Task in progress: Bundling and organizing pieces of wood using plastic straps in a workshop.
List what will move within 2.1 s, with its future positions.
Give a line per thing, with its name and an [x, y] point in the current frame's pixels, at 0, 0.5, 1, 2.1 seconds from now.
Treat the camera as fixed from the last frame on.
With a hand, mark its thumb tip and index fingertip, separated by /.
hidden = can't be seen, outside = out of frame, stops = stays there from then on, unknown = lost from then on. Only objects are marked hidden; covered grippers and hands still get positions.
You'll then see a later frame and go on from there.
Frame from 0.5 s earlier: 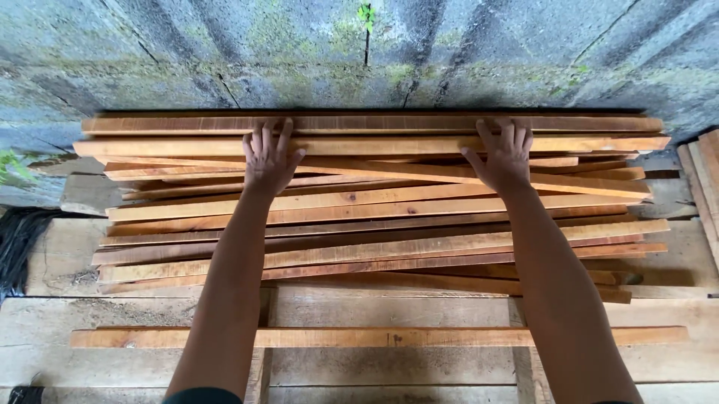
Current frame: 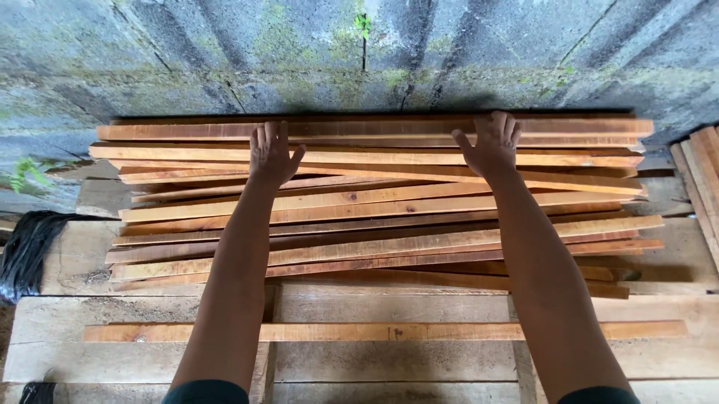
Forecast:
pinkish-brown wooden slat: [375, 129] [383, 166] [386, 216] [387, 238]
pale yellow wooden slat: [368, 150] [371, 147] [359, 185] [375, 217]
tan wooden slat: hidden hidden [367, 172] [369, 203]
left hand: [304, 150]/[284, 121] [302, 155]/[289, 135] [307, 199]/[289, 160] [311, 237]/[292, 221]
right hand: [456, 133]/[475, 121] [460, 152]/[476, 137] [453, 193]/[470, 167] [452, 228]/[472, 205]

